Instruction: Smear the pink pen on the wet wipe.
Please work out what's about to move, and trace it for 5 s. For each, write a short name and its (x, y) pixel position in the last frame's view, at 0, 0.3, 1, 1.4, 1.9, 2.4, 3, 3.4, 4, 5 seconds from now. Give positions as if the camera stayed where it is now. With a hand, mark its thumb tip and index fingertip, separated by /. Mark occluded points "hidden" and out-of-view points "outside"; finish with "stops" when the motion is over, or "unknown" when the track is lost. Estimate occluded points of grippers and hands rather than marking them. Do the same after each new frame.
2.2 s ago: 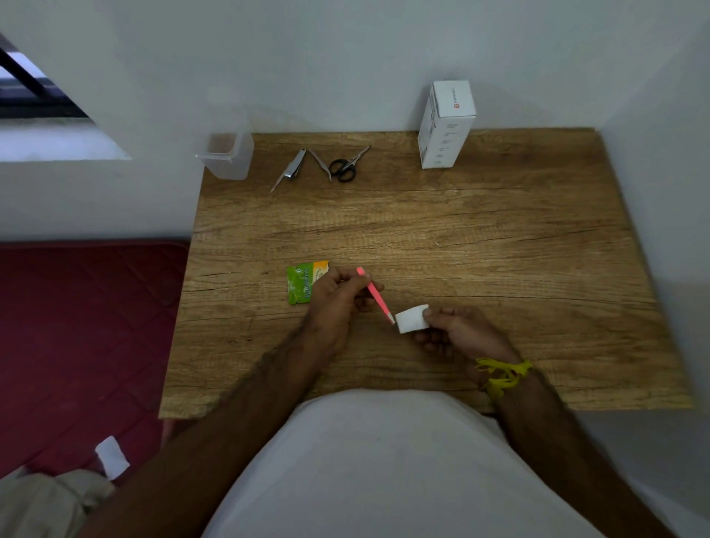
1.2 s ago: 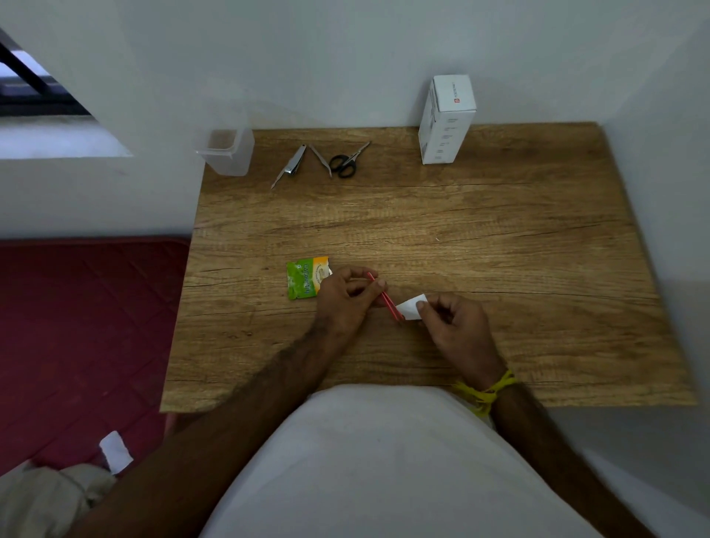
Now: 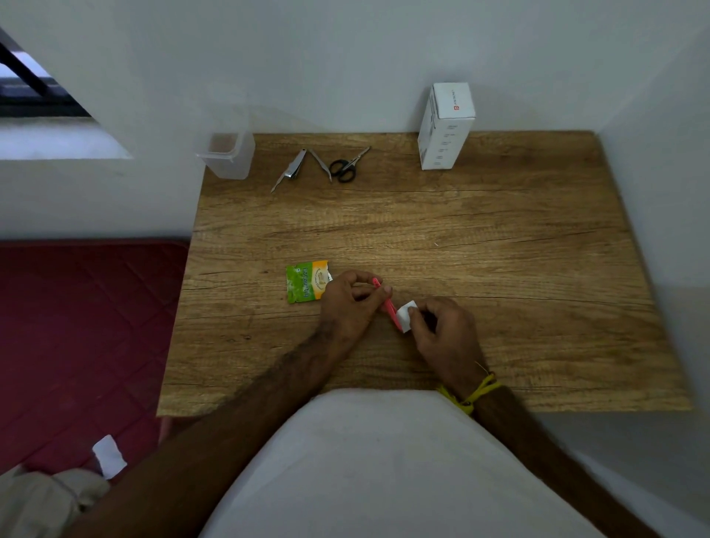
white wet wipe: (407, 316) (404, 323) (402, 310) (400, 306) (412, 297) (400, 314) (400, 309) (398, 302) (400, 312) (393, 299)
left hand: (387, 288)/(378, 283) (387, 288)/(378, 282) (380, 283)/(375, 275) (386, 297)/(381, 266) (381, 295)/(377, 273) (387, 296)/(379, 278) (389, 297)/(384, 287) (390, 298)/(383, 288) (390, 296)/(379, 284) (375, 283)/(377, 284)
right hand: (411, 310)/(406, 312) (400, 317)/(398, 318) (403, 311)/(402, 314) (398, 312)/(395, 312) (414, 300)/(415, 301) (402, 314)/(391, 304) (400, 304)/(397, 307) (402, 306)/(399, 307) (406, 311)/(401, 313) (400, 302)/(395, 305)

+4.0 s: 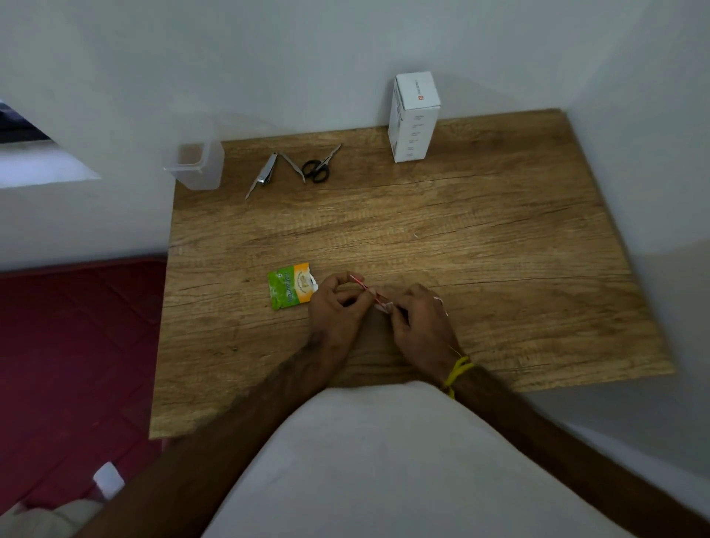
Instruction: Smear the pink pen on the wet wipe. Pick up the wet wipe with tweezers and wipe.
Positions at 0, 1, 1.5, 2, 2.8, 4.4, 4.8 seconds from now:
pink tweezers: (372, 292) (370, 289) (364, 285) (340, 292) (221, 199) (202, 173) (202, 173)
white wet wipe: (385, 307) (377, 295) (412, 290) (363, 258) (305, 210) stops
silver metal tweezers: (293, 165) (293, 165) (293, 165) (293, 165) (293, 165) (300, 173) (273, 186)
left hand: (373, 292)/(362, 281) (358, 280)/(360, 281) (347, 274)/(351, 277) (333, 286)/(315, 273) (204, 190)/(208, 197) (283, 166)/(287, 162) (264, 202)/(270, 191)
right hand: (391, 305)/(386, 308) (384, 296)/(380, 300) (421, 283)/(412, 285) (368, 249)/(366, 251) (312, 199)/(315, 208) stops

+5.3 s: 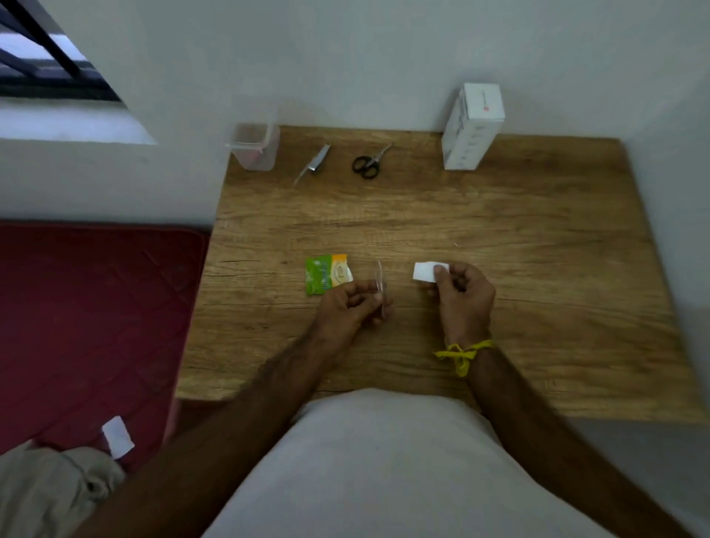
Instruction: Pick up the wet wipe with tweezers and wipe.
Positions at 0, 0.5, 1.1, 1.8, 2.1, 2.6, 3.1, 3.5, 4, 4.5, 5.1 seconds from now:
white wet wipe: (428, 272) (406, 273) (395, 273) (390, 281) (388, 275) (388, 273) (392, 283) (390, 286) (391, 291) (398, 294) (394, 297)
silver metal tweezers: (382, 288) (395, 300) stops
left hand: (379, 299)/(380, 289) (401, 317)/(399, 297) stops
right hand: (440, 267)/(441, 266) (419, 274)/(416, 267) (410, 282)/(401, 274) (404, 292)/(394, 281) (402, 286)/(392, 275) (406, 286)/(397, 271) (406, 296)/(396, 286) (405, 302)/(395, 291) (406, 307)/(397, 298) (409, 305)/(399, 296) (393, 300)/(396, 287)

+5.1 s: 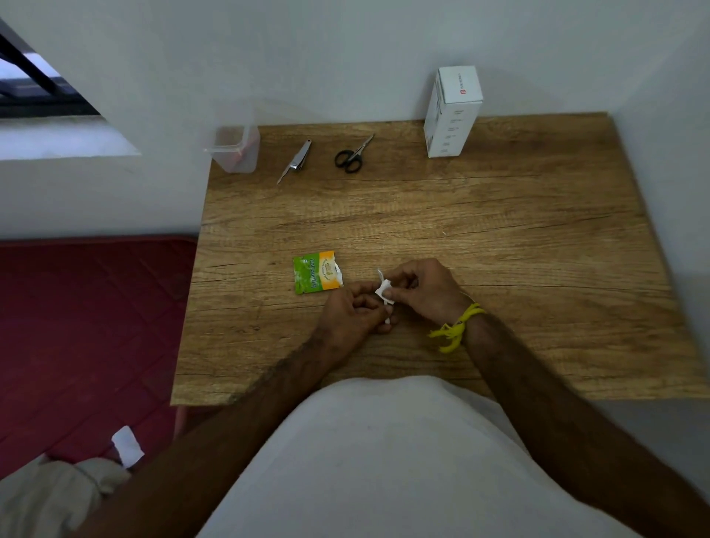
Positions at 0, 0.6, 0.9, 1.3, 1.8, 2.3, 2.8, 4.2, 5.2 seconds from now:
white wet wipe: (384, 291) (382, 289) (384, 293) (381, 295) (388, 297) (387, 312) (385, 321) (384, 278) (383, 283)
left hand: (390, 313)/(384, 288) (391, 311)/(386, 292) (391, 315)/(385, 290) (392, 315)/(387, 290) (379, 295)/(383, 289) (383, 289)/(379, 289) (383, 288)/(380, 288) (386, 301)/(396, 296) (385, 302)/(393, 297)
right hand: (383, 294)/(385, 281) (396, 293)/(389, 288) (396, 296)/(387, 289) (394, 298)/(385, 292) (399, 305)/(390, 297) (400, 318)/(391, 309) (398, 324)/(389, 315) (399, 283)/(392, 277) (399, 291)/(393, 282)

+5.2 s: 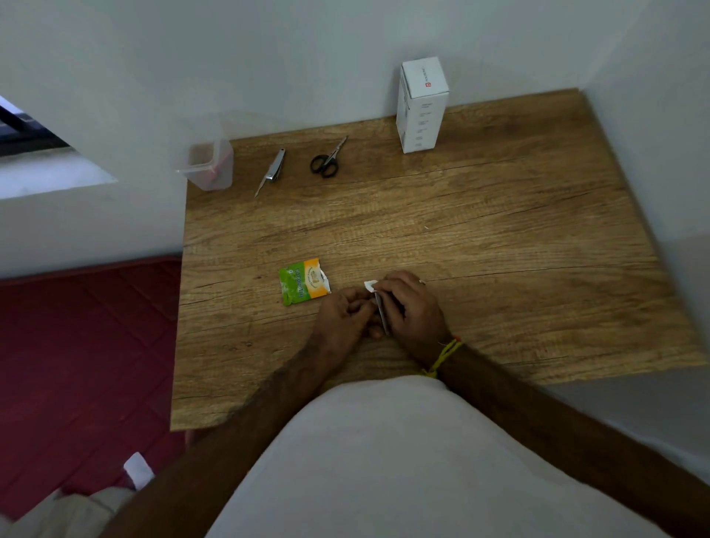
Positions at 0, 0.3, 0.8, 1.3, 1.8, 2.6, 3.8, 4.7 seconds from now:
white wet wipe: (371, 285) (373, 287) (378, 296) (381, 306) (386, 318) (404, 284) (387, 293) (377, 287)
left hand: (374, 304)/(382, 298) (377, 300)/(385, 295) (379, 299)/(384, 298) (380, 303)/(383, 301) (377, 302)/(381, 300) (378, 293)/(381, 291) (378, 302)/(375, 287) (378, 305)/(380, 279)
right hand: (387, 291)/(380, 283) (387, 293)/(380, 286) (390, 301)/(381, 292) (392, 309)/(383, 302) (396, 321)/(386, 313) (410, 285)/(407, 280) (389, 291)/(382, 289) (384, 291)/(382, 294)

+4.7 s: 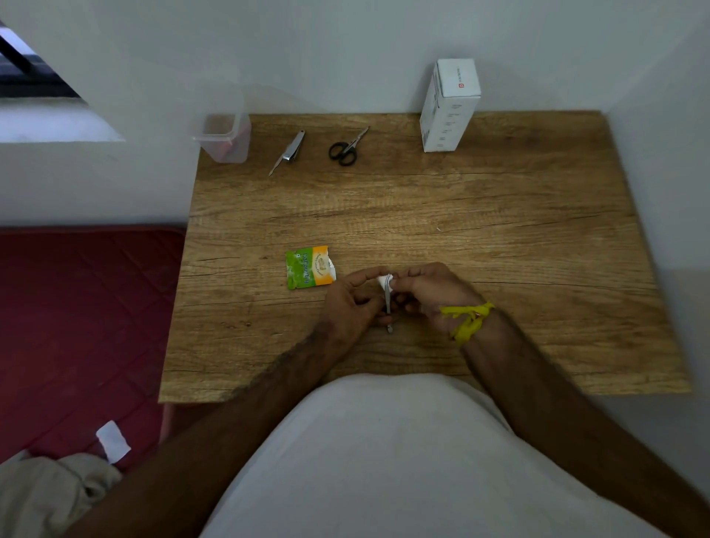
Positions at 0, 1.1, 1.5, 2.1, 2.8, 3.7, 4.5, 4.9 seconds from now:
white wet wipe: (385, 282) (385, 290) (396, 273) (390, 284) (402, 269) (433, 257) (400, 266) (400, 271)
silver metal tweezers: (388, 303) (389, 304) (398, 296) (394, 290) (398, 293) (400, 287) (394, 288) (394, 293)
left hand: (384, 300)/(389, 274) (386, 300)/(382, 276) (399, 307)/(386, 276) (396, 305)/(384, 279) (397, 307)/(395, 289) (395, 298)/(396, 289) (392, 303)/(394, 288) (392, 296)/(398, 298)
right hand: (391, 286)/(389, 290) (385, 291)/(385, 298) (398, 272)/(397, 279) (393, 279)/(394, 291) (399, 272)/(406, 277) (429, 260)/(432, 263) (401, 269)/(400, 267) (396, 271)/(395, 273)

